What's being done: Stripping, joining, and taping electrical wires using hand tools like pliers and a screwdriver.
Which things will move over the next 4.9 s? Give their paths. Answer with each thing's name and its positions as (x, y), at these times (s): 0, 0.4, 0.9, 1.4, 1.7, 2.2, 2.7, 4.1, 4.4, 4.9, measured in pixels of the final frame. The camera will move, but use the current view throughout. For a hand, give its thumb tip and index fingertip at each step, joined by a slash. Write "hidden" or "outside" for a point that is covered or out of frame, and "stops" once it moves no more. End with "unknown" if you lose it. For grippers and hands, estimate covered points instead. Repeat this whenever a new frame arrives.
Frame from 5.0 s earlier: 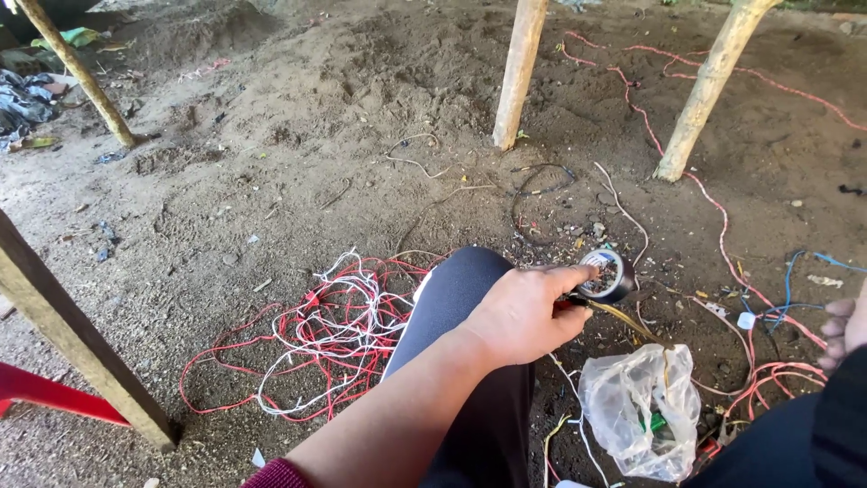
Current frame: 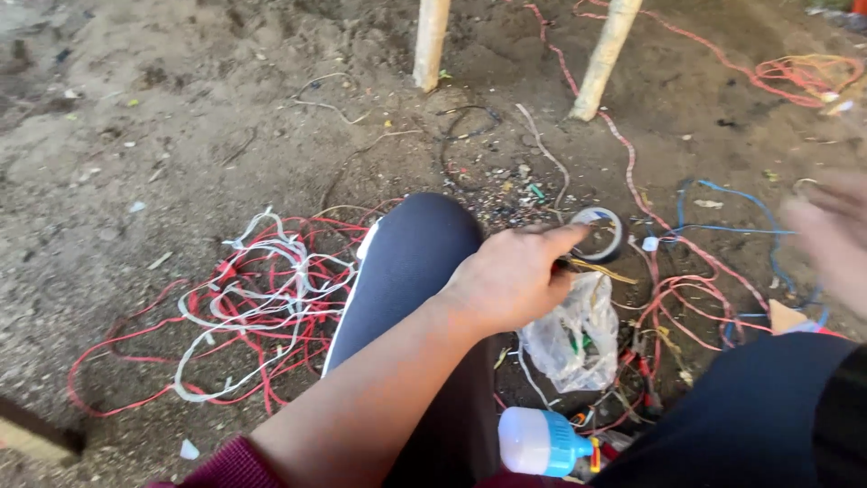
black electrical tape roll: (596, 235) (565, 268) (584, 267) (630, 266) (601, 310) (589, 307) (595, 305) stops
yellow wire: (601, 271) (591, 271) (579, 270) (568, 269) (549, 253) (542, 261) (549, 260) stops
red and black connector: hidden hidden hidden (527, 262) (517, 243) (516, 261) (525, 261) hidden hidden hidden
left hand: (563, 272)/(586, 229) (537, 286)/(551, 266) (547, 290)/(583, 271) (535, 268)/(538, 246) (524, 247)/(528, 233) (535, 269)/(527, 253) (550, 270)/(527, 254) (555, 252)/(510, 277) (557, 259)/(515, 276) (563, 275)/(516, 280)

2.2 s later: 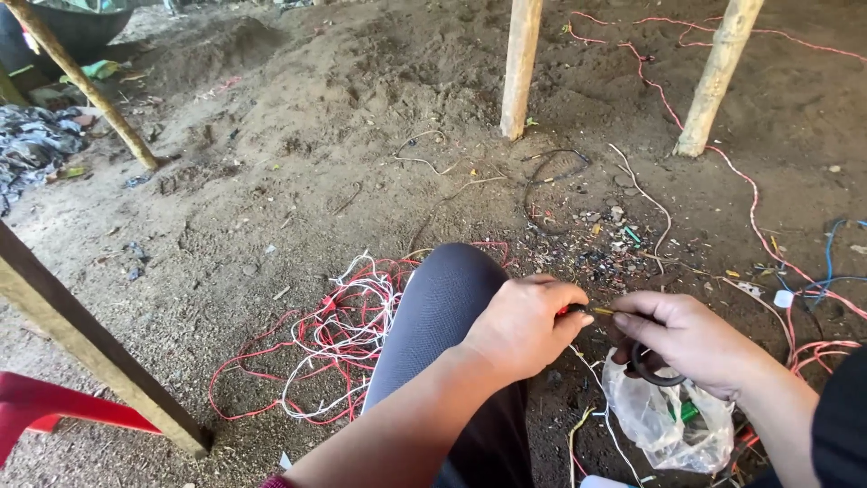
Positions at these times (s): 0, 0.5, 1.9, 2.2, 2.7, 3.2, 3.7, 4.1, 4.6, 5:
black electrical tape roll: (660, 363) (665, 362) (664, 358) (665, 358) (667, 359) (668, 360) (674, 361) (672, 355) (676, 366) (679, 368)
yellow wire: (601, 310) (607, 310) (612, 310) (614, 309) (611, 314) (619, 313) (624, 314) (618, 308) (619, 317) (623, 319)
left hand: (589, 318)/(582, 302) (603, 321)/(583, 303) (607, 302)/(565, 324) (609, 309)/(569, 324) (615, 326)/(571, 328) (615, 303)/(568, 332) (623, 315)/(572, 336) (613, 312)/(576, 336) (610, 310)/(578, 329) (616, 314)/(584, 336)
right hand: (615, 321)/(602, 329) (622, 318)/(611, 332) (623, 316)/(609, 323) (624, 316)/(609, 323) (626, 317)/(608, 317) (628, 318)/(610, 320) (632, 320)/(616, 320) stops

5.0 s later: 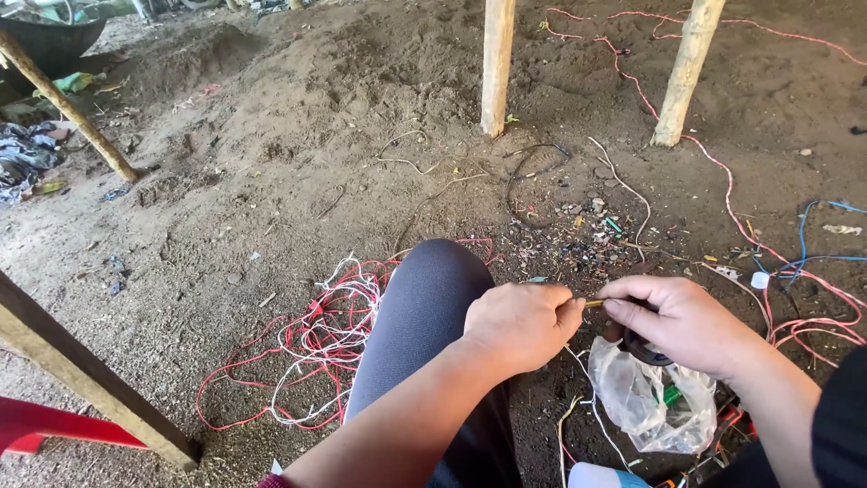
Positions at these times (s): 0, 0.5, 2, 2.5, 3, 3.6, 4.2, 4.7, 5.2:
black electrical tape roll: (649, 348) (650, 347) (656, 347) (660, 347) (664, 349) (670, 351) (676, 355) stops
yellow wire: (593, 304) (596, 301) (602, 304) (602, 306) (609, 306) (611, 308) (617, 309) stops
left hand: (584, 298)/(556, 322) (586, 302)/(556, 318) (584, 298)/(569, 326) (582, 294)/(566, 340) (592, 303)/(581, 325) (597, 306)/(590, 337) (601, 308)/(588, 327) (598, 313)/(589, 316) (601, 325)/(593, 332)
right hand: (609, 307)/(592, 303) (610, 308)/(596, 301) (619, 310)/(605, 304) (621, 311)/(607, 306) (627, 311)/(612, 306) (630, 313)/(615, 306) (636, 312)/(620, 304) (641, 308)/(624, 299) (644, 309)/(625, 302)

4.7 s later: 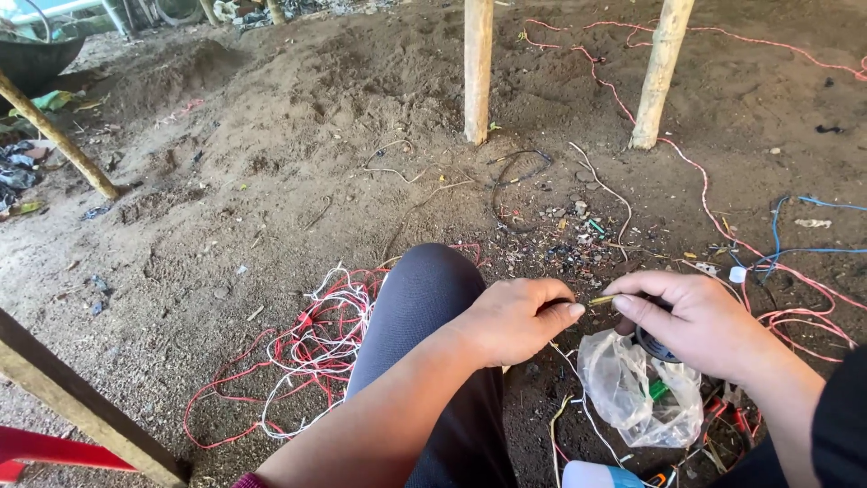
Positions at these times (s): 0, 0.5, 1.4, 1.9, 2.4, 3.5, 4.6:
black electrical tape roll: (658, 343) (662, 342) (641, 341) (639, 335) (640, 337) (646, 334) (642, 313)
yellow wire: (601, 300) (604, 301) (584, 306) (585, 300) (583, 303) (590, 298) (588, 273)
red and black connector: (550, 304) (556, 312) (541, 343) (542, 342) hidden hidden hidden
left hand: (580, 308)/(573, 312) (583, 320)/(577, 327) (568, 303)/(571, 337) (572, 300)/(568, 340) (568, 302)/(565, 332) (575, 300)/(570, 309) (564, 268)/(573, 281)
right hand: (622, 302)/(606, 295) (625, 304)/(607, 298) (603, 306)/(585, 302) (600, 302)/(583, 299) (601, 305)/(584, 300) (611, 300)/(594, 295) (612, 280)/(597, 271)

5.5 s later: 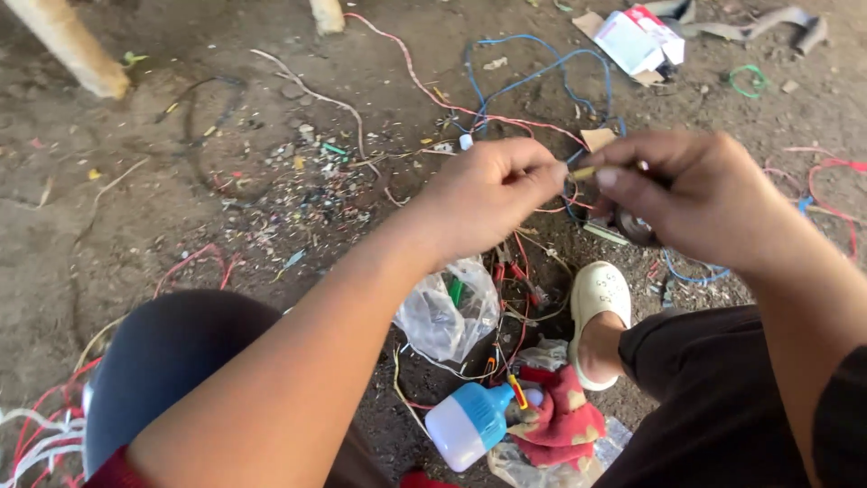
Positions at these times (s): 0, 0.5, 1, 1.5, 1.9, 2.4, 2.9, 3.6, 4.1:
black electrical tape roll: (637, 225) (615, 209) (599, 223) (569, 230) (541, 232) (541, 233) hidden hidden hidden
yellow wire: (583, 174) (573, 145) (554, 154) (517, 171) (487, 174) (489, 179) (486, 184) (480, 178) (518, 182)
red and black connector: hidden hidden hidden (443, 163) (418, 167) (414, 176) (417, 184) (413, 175) (453, 186)
left hand: (563, 175)/(557, 202) (540, 137)/(529, 168) (516, 142)/(509, 169) (479, 166)/(476, 184) (449, 163)/(447, 181) (459, 178)/(451, 170) (455, 192)/(455, 189) (438, 180)/(436, 179) (489, 198)/(479, 188)
right hand: (603, 180)/(579, 175) (581, 163)/(558, 158) (569, 171)/(547, 166) (539, 185)/(519, 185) (515, 189)/(498, 189) (514, 192)/(493, 190) (514, 194)/(496, 196) (508, 195)/(492, 195) (542, 193)/(528, 191)

